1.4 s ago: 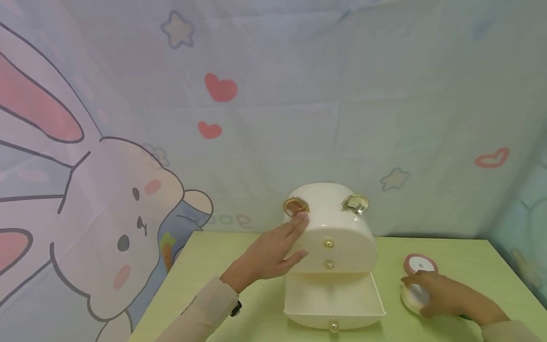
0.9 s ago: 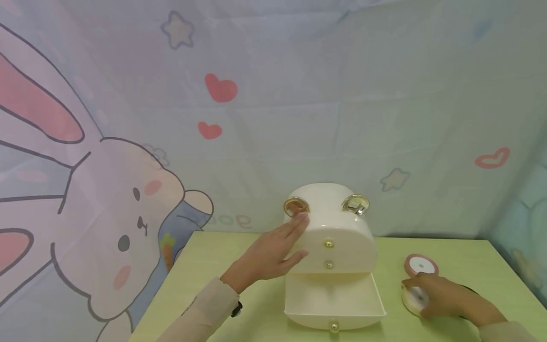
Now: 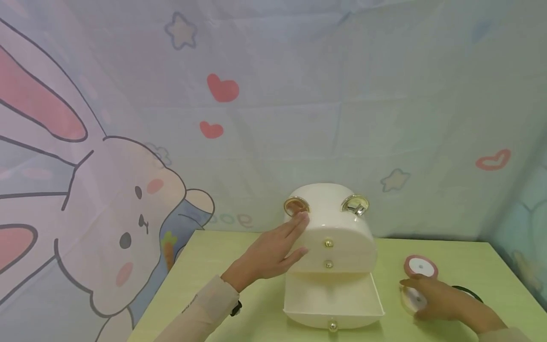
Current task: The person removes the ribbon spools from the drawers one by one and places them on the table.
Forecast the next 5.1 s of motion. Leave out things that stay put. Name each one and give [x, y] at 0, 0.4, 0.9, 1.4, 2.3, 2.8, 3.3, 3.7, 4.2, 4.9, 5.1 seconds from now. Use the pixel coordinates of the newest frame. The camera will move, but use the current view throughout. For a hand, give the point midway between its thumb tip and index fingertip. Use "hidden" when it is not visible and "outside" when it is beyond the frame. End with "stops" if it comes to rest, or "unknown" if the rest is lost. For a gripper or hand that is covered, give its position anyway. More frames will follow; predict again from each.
white drawer with gold knob: [332, 302] [332, 302] [332, 302] [332, 302] [333, 302] [333, 300] [333, 301] [334, 301] [333, 297] [332, 290] [331, 288]
right hand: [398, 291] [388, 283] [374, 289] [353, 313] [324, 325] [323, 328] [321, 331] [322, 327] [322, 317] [327, 296] [326, 293]

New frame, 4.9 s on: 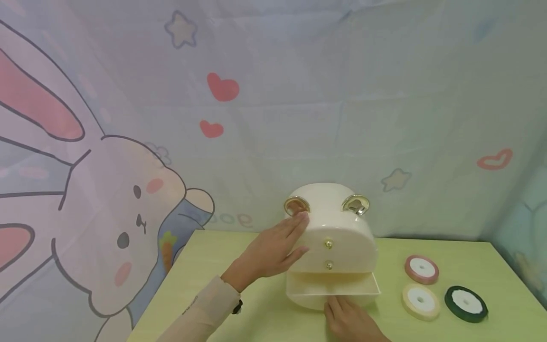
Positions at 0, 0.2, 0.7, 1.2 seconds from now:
right hand: [327, 297] [327, 293] [325, 286] [325, 282]

